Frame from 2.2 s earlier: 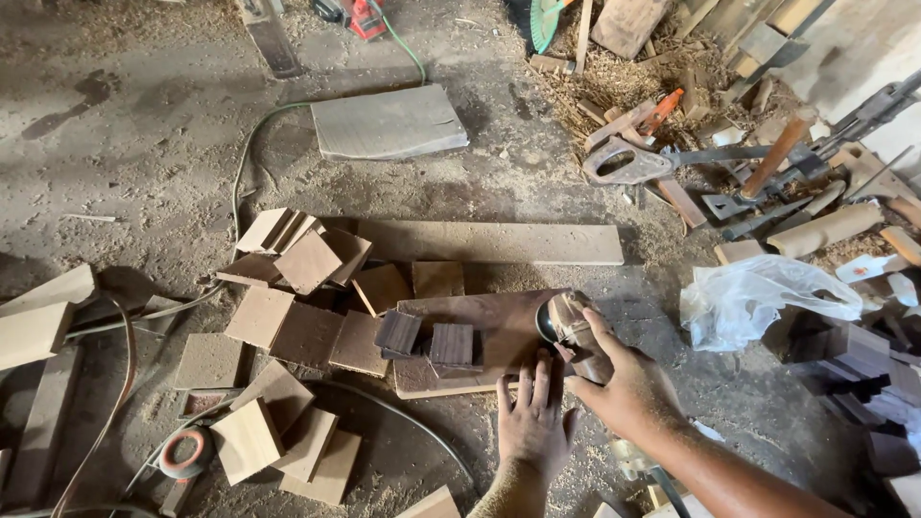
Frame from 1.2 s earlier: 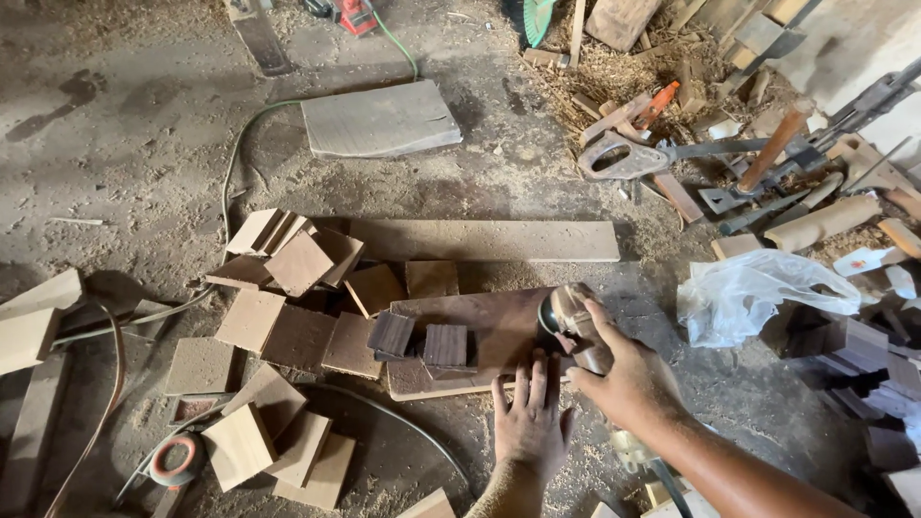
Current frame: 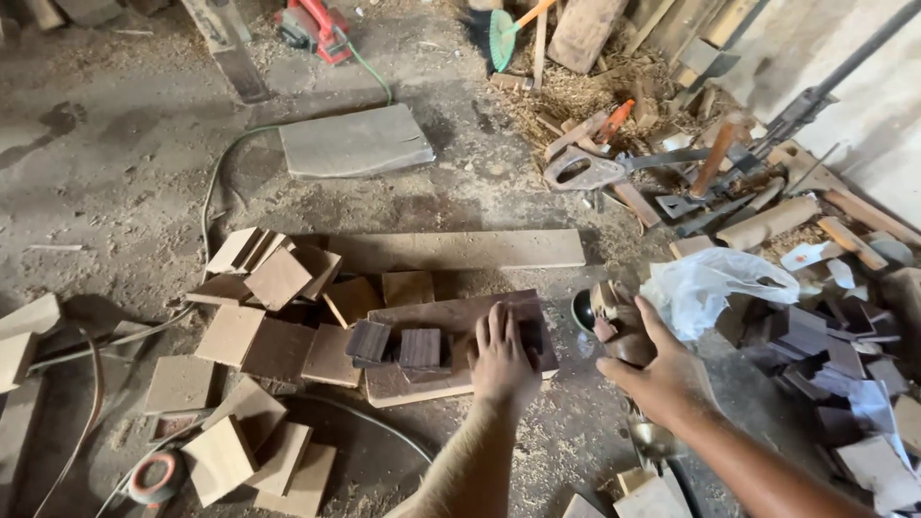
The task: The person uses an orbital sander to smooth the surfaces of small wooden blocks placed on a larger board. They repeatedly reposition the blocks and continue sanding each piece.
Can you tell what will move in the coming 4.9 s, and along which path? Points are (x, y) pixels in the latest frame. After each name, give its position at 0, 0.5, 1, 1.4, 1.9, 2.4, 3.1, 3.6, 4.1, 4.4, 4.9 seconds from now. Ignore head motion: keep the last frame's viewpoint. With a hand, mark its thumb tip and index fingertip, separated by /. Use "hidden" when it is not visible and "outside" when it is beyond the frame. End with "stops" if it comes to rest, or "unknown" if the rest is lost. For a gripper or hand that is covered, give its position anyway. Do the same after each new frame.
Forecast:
handheld disc sander: (625, 337) (625, 343) (573, 343) (561, 345) (545, 343) (550, 342) (555, 342) (543, 348) (543, 347) (582, 346) (614, 353)
small dark wooden block: (524, 334) (520, 342) (521, 345) (518, 344) (515, 347) (515, 343) (518, 343) (515, 353) (514, 348) (521, 348) (517, 339)
left hand: (535, 346)/(509, 309) (520, 355)/(531, 333) (542, 403)/(525, 356) (543, 406)/(522, 355) (546, 411)/(521, 361) (542, 410)/(517, 359) (544, 412)/(516, 361) (545, 415)/(518, 363) (544, 414)/(524, 364) (543, 416)/(521, 366) (545, 356)/(498, 313)
right hand: (602, 365)/(642, 296) (606, 376)/(641, 306) (561, 375)/(587, 303) (553, 378)/(568, 308) (539, 376)/(553, 304) (543, 372)/(559, 303) (545, 373)/(563, 301) (541, 384)/(550, 312) (539, 379)/(551, 309) (569, 372)/(594, 301) (598, 387)/(628, 311)

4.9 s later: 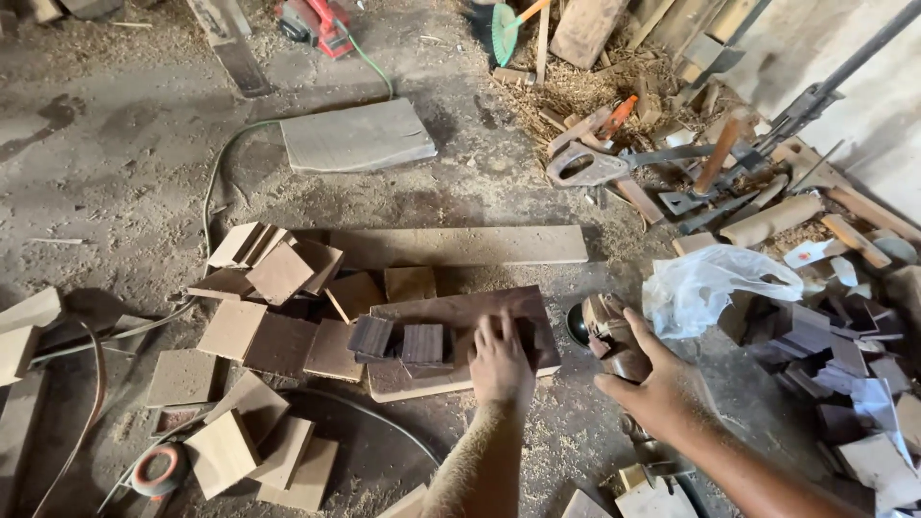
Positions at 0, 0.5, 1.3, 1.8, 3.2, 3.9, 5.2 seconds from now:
handheld disc sander: (620, 350) (619, 352) (576, 334) (561, 332) (550, 333) (557, 330) (658, 351)
left hand: (549, 352)/(501, 307) (563, 351)/(512, 318) (570, 390)/(533, 342) (566, 392)/(533, 348) (566, 396)/(536, 360) (566, 396)/(537, 356) (550, 338)/(513, 304)
right hand: (603, 384)/(635, 306) (600, 382)/(633, 308) (566, 366)/(580, 294) (555, 365)/(563, 294) (546, 366)/(556, 294) (552, 363)/(564, 291) (636, 386)/(674, 312)

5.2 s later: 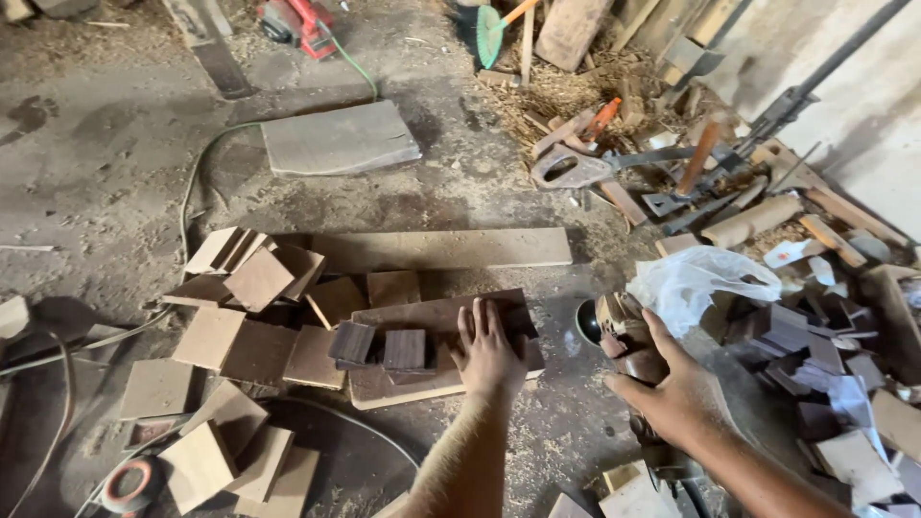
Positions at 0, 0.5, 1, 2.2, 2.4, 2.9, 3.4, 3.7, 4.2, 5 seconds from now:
handheld disc sander: (635, 348) (685, 345) (677, 357) (618, 347) (596, 353) (559, 348) (559, 339) (563, 336) (553, 339) (601, 339)
small dark wooden block: (509, 321) (557, 345) hidden (510, 333) (510, 336) (504, 343) (505, 342) stops
left hand: (530, 338)/(493, 305) (553, 341)/(549, 328) (626, 424)/(618, 427) (512, 333)/(504, 330) (515, 340)/(514, 340) (512, 341)/(507, 340) (507, 344)/(503, 341) stops
right hand: (613, 384)/(649, 310) (656, 369)/(711, 303) (651, 390)/(702, 307) (592, 377)/(634, 297) (573, 384)/(612, 303) (549, 386)/(557, 305) (552, 377)/(557, 295) (553, 372)/(564, 291) (546, 375)/(551, 292) (580, 379)/(607, 291)

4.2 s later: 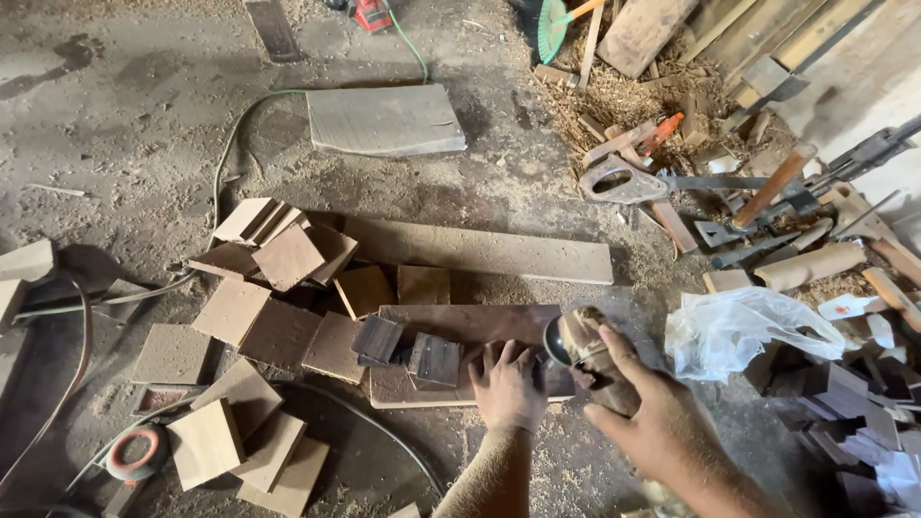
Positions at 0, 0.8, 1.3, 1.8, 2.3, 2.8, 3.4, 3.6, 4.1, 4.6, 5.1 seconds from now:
handheld disc sander: (606, 374) (662, 384) (613, 386) (614, 377) (667, 382) (638, 378) (608, 377) (601, 380) (610, 371) (615, 367) (646, 378)
right hand: (593, 411)/(610, 323) (633, 424)/(675, 331) (602, 428)/(618, 338) (601, 414)/(622, 325) (642, 419)/(682, 332) (618, 416)/(646, 330) (598, 418)/(611, 331) (596, 419)/(605, 331) (596, 407)/(615, 322) (604, 402)/(623, 317) (625, 415)/(658, 330)

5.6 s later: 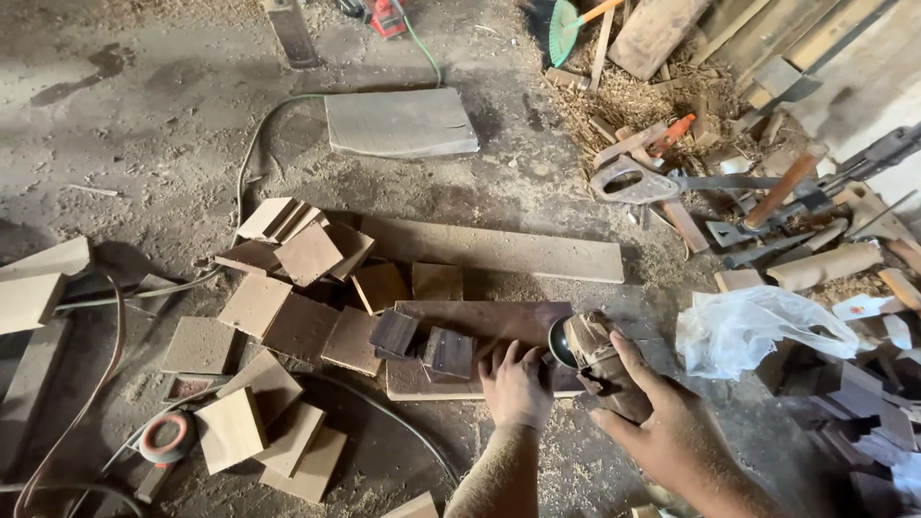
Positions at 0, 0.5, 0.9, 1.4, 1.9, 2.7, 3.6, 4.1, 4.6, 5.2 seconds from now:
handheld disc sander: (612, 380) (600, 380) (641, 358) (605, 372) (643, 356) (718, 392) (625, 373) (606, 375) (646, 369) (602, 372)
small dark wooden block: (548, 363) (547, 359) (555, 349) (548, 358) (551, 349) (558, 332) (548, 359) (544, 361) (556, 349) (544, 358)
left hand: (557, 363)/(546, 357) (555, 363)/(548, 354) (559, 357)/(547, 351) (557, 357)/(544, 351) (562, 356)/(551, 355) (569, 350)/(555, 329) (553, 360)/(542, 352) stops
right hand: (604, 418)/(618, 332) (594, 419)/(607, 333) (620, 389)/(650, 311) (600, 413)/(610, 328) (624, 390)/(656, 308) (688, 423)/(745, 343) (608, 409)/(631, 327) (594, 411)/(614, 327) (622, 402)/(657, 323) (590, 408)/(610, 324)

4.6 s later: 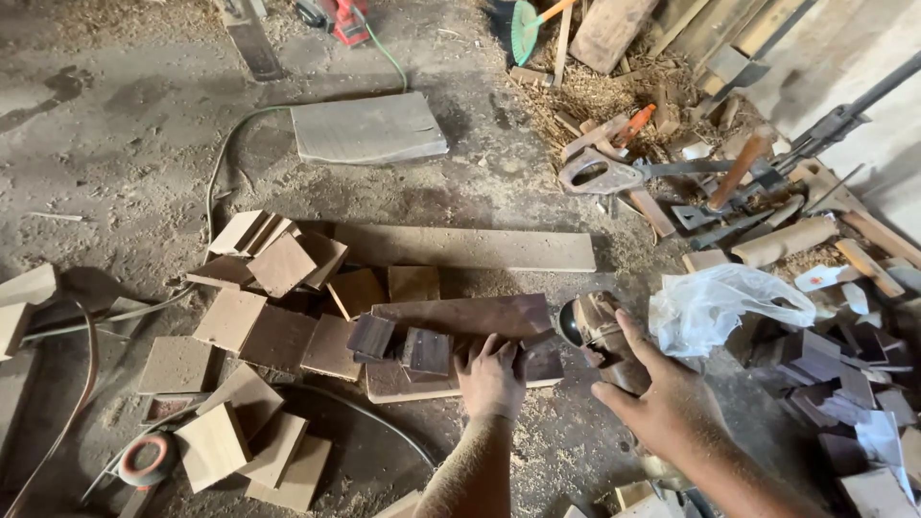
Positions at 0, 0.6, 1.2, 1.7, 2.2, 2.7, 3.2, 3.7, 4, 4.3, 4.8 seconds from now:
handheld disc sander: (617, 355) (575, 362) (636, 359) (607, 352) (577, 348) (556, 348) (564, 349) (568, 349) (552, 353) (567, 353) (555, 351)
small dark wooden block: (534, 344) (522, 354) (532, 344) (523, 360) (526, 344) (520, 354) (521, 346) (523, 351) stops
left hand: (531, 354)/(523, 347) (528, 355)/(522, 350) (517, 364)/(518, 320) (543, 397)/(528, 354) (545, 407)/(523, 358) (546, 408)/(522, 360) (542, 409)/(522, 361) stops
right hand: (596, 390)/(625, 310) (566, 398)/(580, 315) (614, 394)/(647, 317) (586, 380)/(621, 310) (562, 379)/(584, 311) (549, 381)/(558, 308) (553, 379)/(567, 309) (558, 379)/(568, 310) (547, 382)/(555, 315) (555, 385)/(569, 314) (548, 379)/(561, 310)

